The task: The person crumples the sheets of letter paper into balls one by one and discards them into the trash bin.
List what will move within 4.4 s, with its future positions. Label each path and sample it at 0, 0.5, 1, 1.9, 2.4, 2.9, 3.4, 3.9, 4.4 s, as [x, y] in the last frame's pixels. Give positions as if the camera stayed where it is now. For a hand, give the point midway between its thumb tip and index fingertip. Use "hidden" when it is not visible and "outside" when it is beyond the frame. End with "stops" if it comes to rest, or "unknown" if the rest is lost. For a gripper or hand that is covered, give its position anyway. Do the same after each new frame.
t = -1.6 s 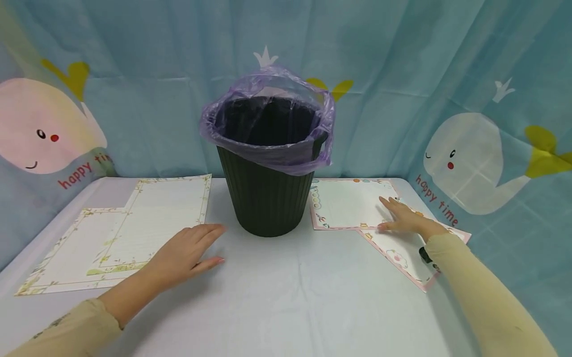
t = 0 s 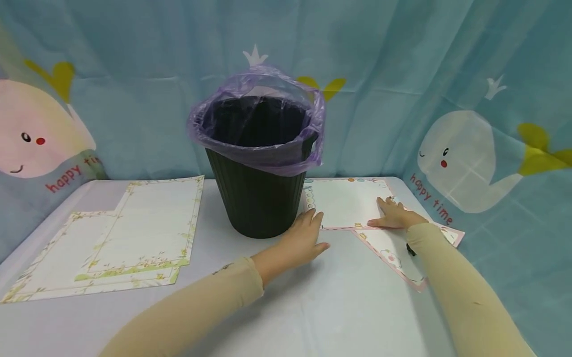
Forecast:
pink-bordered letter paper: [349, 203] [349, 203] [346, 202] [345, 200] [344, 200] [343, 196] [352, 196] [365, 205] [377, 214]
left hand: [319, 230] [330, 218] [330, 217] [327, 221] [323, 226] [329, 218] [345, 225] [351, 216] [341, 188]

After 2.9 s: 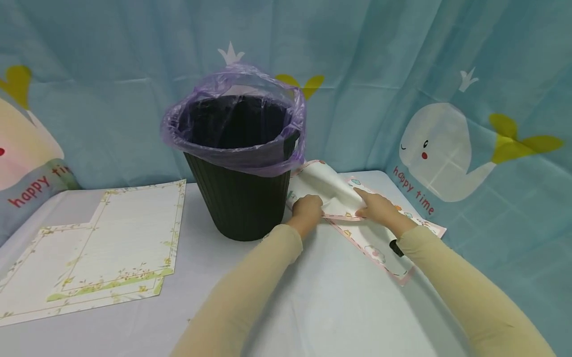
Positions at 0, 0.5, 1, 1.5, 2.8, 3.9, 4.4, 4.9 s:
pink-bordered letter paper: [329, 192] [338, 193] [350, 201] [362, 210] [299, 217] [257, 222] [246, 220] [239, 219]
left hand: [316, 216] [332, 222] [337, 213] [325, 185] [251, 192] [222, 167] [193, 187] [197, 198]
right hand: [352, 202] [368, 201] [383, 206] [392, 214] [323, 201] [263, 197] [254, 213] [246, 226]

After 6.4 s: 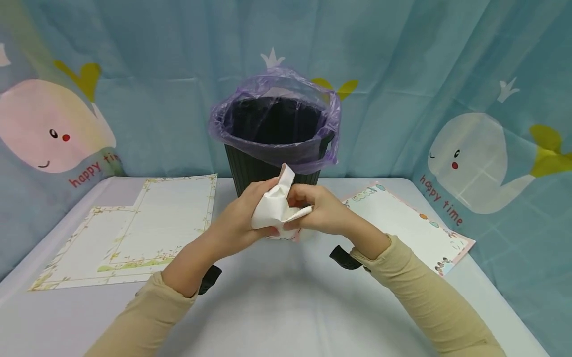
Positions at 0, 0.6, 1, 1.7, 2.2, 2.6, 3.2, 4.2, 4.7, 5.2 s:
pink-bordered letter paper: [277, 207] [274, 208] [277, 208] [277, 211] [275, 201] [281, 198] [275, 199] [280, 216] [283, 203] [271, 193]
left hand: [272, 208] [263, 209] [264, 205] [263, 204] [258, 197] [262, 199] [244, 190] [256, 199] [263, 195] [257, 188]
right hand: [281, 218] [285, 200] [281, 202] [284, 214] [290, 195] [291, 190] [274, 207] [274, 212] [293, 195] [271, 192]

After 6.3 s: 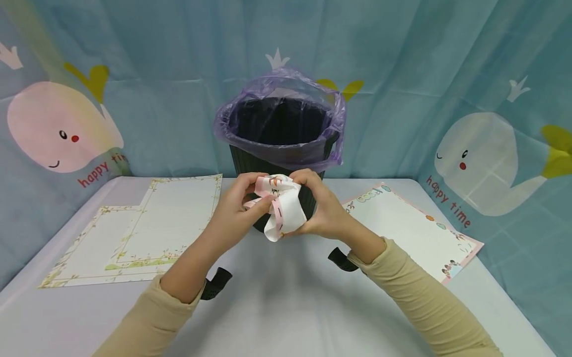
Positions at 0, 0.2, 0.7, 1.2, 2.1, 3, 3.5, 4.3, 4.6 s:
left hand: [268, 187] [270, 199] [266, 207] [265, 206] [259, 197] [266, 213] [264, 203] [267, 204] [266, 197]
right hand: [282, 212] [282, 212] [278, 211] [277, 206] [281, 207] [277, 217] [273, 203] [282, 205] [286, 206]

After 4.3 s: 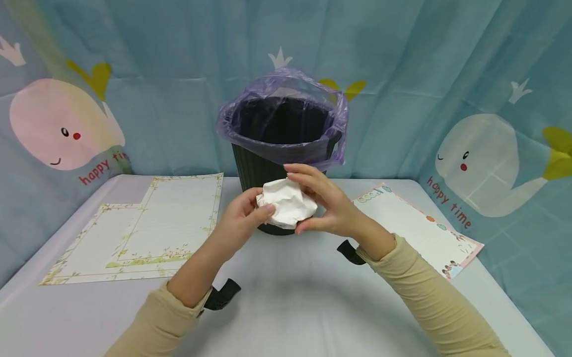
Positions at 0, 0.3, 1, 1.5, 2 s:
pink-bordered letter paper: [287, 203] [284, 200] [286, 207] [286, 198] [271, 184]
left hand: [269, 203] [269, 196] [272, 203] [269, 199] [252, 182]
right hand: [285, 204] [289, 205] [287, 212] [284, 204] [299, 160]

